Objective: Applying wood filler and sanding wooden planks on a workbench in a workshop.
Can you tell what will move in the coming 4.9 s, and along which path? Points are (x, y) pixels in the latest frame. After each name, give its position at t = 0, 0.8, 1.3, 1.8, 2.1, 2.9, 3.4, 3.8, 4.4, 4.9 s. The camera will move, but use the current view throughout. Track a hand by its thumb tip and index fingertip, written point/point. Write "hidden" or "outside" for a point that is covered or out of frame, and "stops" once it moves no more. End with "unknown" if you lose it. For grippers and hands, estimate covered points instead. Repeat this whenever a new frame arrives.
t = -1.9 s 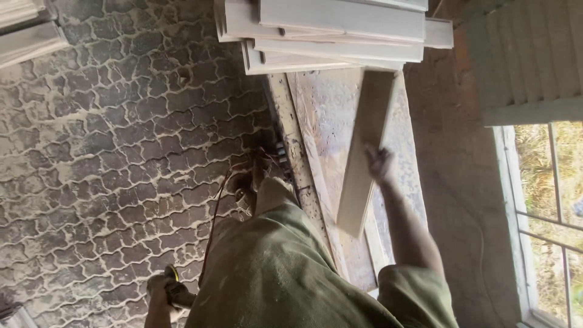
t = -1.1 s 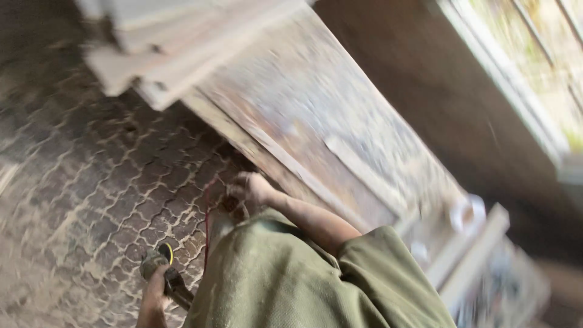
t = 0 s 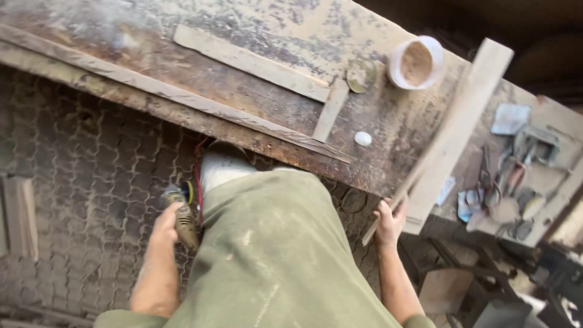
angle grinder with yellow sanding disc: (184, 217) (165, 228) (114, 183) (149, 125) (216, 129) (301, 137) (128, 124) (258, 145) (147, 147) (271, 155)
pale wooden plank: (442, 141) (205, 97) (200, 105) (230, 103) (232, 97) (221, 90) (213, 109) (220, 111) (214, 120) (214, 118)
left hand: (186, 200)/(183, 210) (172, 217)/(163, 223) (137, 191)/(114, 183) (162, 137)/(137, 120) (227, 147)/(198, 123) (291, 161)/(280, 138) (147, 139)/(123, 125) (254, 173)/(238, 145) (167, 162)/(131, 146) (261, 181)/(249, 157)
right hand: (383, 202)/(403, 196) (273, 142)/(264, 112) (296, 142)/(286, 123) (301, 165)/(304, 144) (303, 161)/(307, 146) (311, 158)/(313, 149) (315, 129)/(319, 130) (330, 121)/(335, 125) (317, 121)/(331, 124) (320, 124)/(334, 126)

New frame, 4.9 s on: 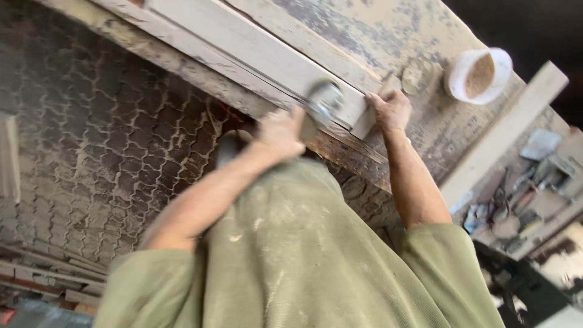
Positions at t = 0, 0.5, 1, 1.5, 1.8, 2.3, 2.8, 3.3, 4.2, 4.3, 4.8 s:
angle grinder with yellow sanding disc: (313, 117) (213, 79) (246, 93) (238, 82) (113, 124) (192, 214) (192, 190) (134, 153) (171, 145) (170, 147) (172, 161)
pale wooden plank: (260, 56) (260, 54) (263, 52) (256, 44) (263, 61) (285, 53) outside outside hidden hidden hidden
pale wooden plank: (501, 141) (501, 141) (501, 141) (501, 141) (501, 141) (501, 141) (501, 141) (501, 141) (506, 148) (509, 130) (514, 139)
left hand: (296, 141)/(288, 112) (216, 109)/(190, 81) (245, 126)/(223, 98) (240, 117)/(219, 93) (141, 129)/(110, 123) (184, 204)/(191, 208) (181, 182)/(175, 179) (139, 153)/(140, 157) (178, 139)/(167, 143) (176, 139)/(166, 143) (183, 147)/(168, 156)
right hand: (366, 96)/(380, 103) (368, 89)/(383, 95) (363, 81)/(377, 87) (363, 78)/(375, 77) (288, 63)/(296, 44) (272, 34)/(289, 25) outside outside (413, 172)/(438, 178) (421, 170)/(453, 179) (467, 178)/(443, 159)

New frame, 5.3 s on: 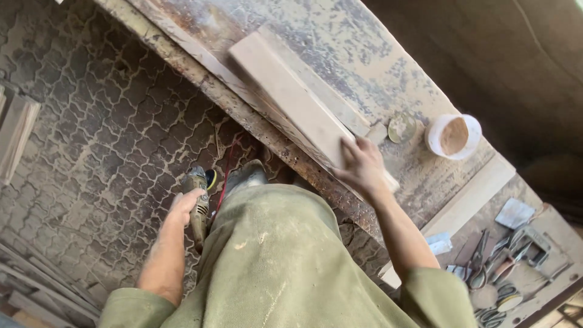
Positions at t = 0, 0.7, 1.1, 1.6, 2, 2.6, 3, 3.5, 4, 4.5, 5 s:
angle grinder with yellow sanding disc: (198, 202) (169, 171) (184, 88) (281, 115) (342, 154) (211, 80) (306, 135) (270, 115) (252, 103) (320, 164) (195, 81)
pale wooden plank: (308, 111) (274, 95) (271, 99) (294, 93) (287, 80) (290, 108) (288, 93) (283, 103) (294, 104) (286, 103) (287, 106)
left hand: (207, 193)/(191, 199) (187, 174)/(171, 170) (194, 104)/(176, 88) (279, 135)/(267, 103) (322, 174)/(323, 150) (216, 95)/(199, 67) (297, 157)/(287, 126) (266, 138)/(252, 110) (244, 122)/(236, 94) (300, 183)/(299, 159) (205, 99)/(177, 68)
right hand: (331, 172)/(342, 138) (321, 152)/(328, 125) (331, 163)/(336, 143) (332, 182)/(342, 170) (340, 189)/(349, 181) (353, 175)/(356, 176) (364, 171)/(367, 168) (362, 159)/(367, 166) (362, 151)/(365, 160) (365, 155)/(370, 167) (365, 151)/(371, 161)

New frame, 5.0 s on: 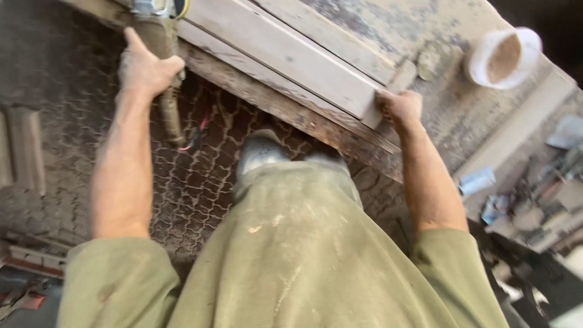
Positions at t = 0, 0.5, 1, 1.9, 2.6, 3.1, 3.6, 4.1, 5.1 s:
angle grinder with yellow sanding disc: (160, 46) (338, 126) (164, 54) (315, 99) (185, 185) (182, 183) (179, 182) (142, 158) (169, 166)
pale wooden plank: (278, 53) (262, 39) (269, 39) (278, 28) (291, 51) (273, 22) outside outside hidden
left hand: (179, 66)/(134, 32) (315, 149)/(314, 125) (183, 78)/(144, 49) (298, 127)/(291, 101) (191, 177)/(185, 179) unknown
right hand: (380, 91)/(388, 103) (379, 82)/(388, 96) (379, 78)/(388, 90) (376, 79)/(386, 91) (242, 36)/outside (262, 19)/(278, 14) outside outside (385, 188)/(410, 191)

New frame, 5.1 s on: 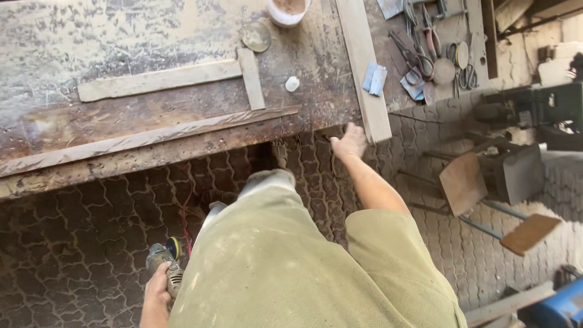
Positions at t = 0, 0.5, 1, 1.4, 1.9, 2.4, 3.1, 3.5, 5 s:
angle grinder with yellow sanding disc: (168, 269) (187, 258) (195, 258) (177, 266) (98, 276) (57, 213) (216, 133) (178, 137) (168, 175)
pale wooden plank: (362, 59) (407, 69) (187, 112) (127, 132) (115, 131) (116, 150) (128, 103) (128, 103) (159, 127)
left hand: (168, 262)/(171, 267) (184, 247)/(185, 255) (190, 246)/(191, 255) (173, 251)/(171, 266) (108, 269)/(93, 273) (81, 217)/(54, 221) (226, 156)/(198, 142) (196, 158)/(159, 147) (181, 193)/(153, 184)
right hand: (334, 138)/(353, 124) (374, 143)/(369, 132) (290, 165)/(283, 130) (250, 141)/(224, 112) (248, 125)/(231, 98) (262, 132)/(245, 119) (276, 146)/(274, 133) (272, 140)/(270, 128) (258, 100)/(271, 88)

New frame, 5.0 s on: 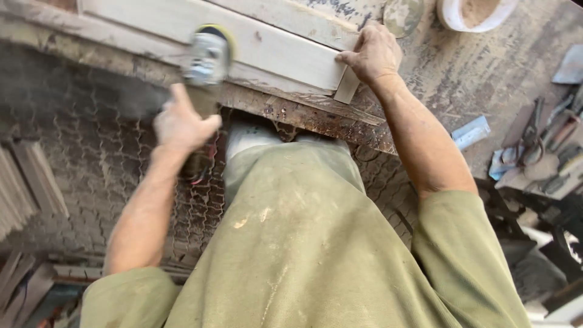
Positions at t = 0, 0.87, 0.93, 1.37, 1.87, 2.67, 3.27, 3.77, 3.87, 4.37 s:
angle grinder with yellow sanding disc: (203, 91) (47, 98) (56, 74) (68, 60) hidden hidden hidden hidden hidden hidden
pale wooden plank: (219, 36) (274, 63) (274, 63) (274, 63) (274, 63) (274, 63) (274, 63) (274, 63) (274, 63) hidden
small white glue bottle: (386, 94) (386, 94) (386, 94) (386, 94) (386, 94) (318, 130) (308, 154) (315, 159) (316, 161) (324, 168)
left hand: (208, 117)/(183, 92) (24, 134)/(40, 71) (45, 114)/(86, 67) (64, 31)/(36, 25) unknown
right hand: (337, 57)/(360, 53) (165, 185)/(145, 164) (168, 183)/(175, 169) (314, 122)/(321, 108) (352, 112)/(379, 104) (313, 151)/(322, 140) (324, 148)/(313, 136) (348, 161)/(357, 155) (354, 170)/(363, 164) (348, 165)/(354, 160)

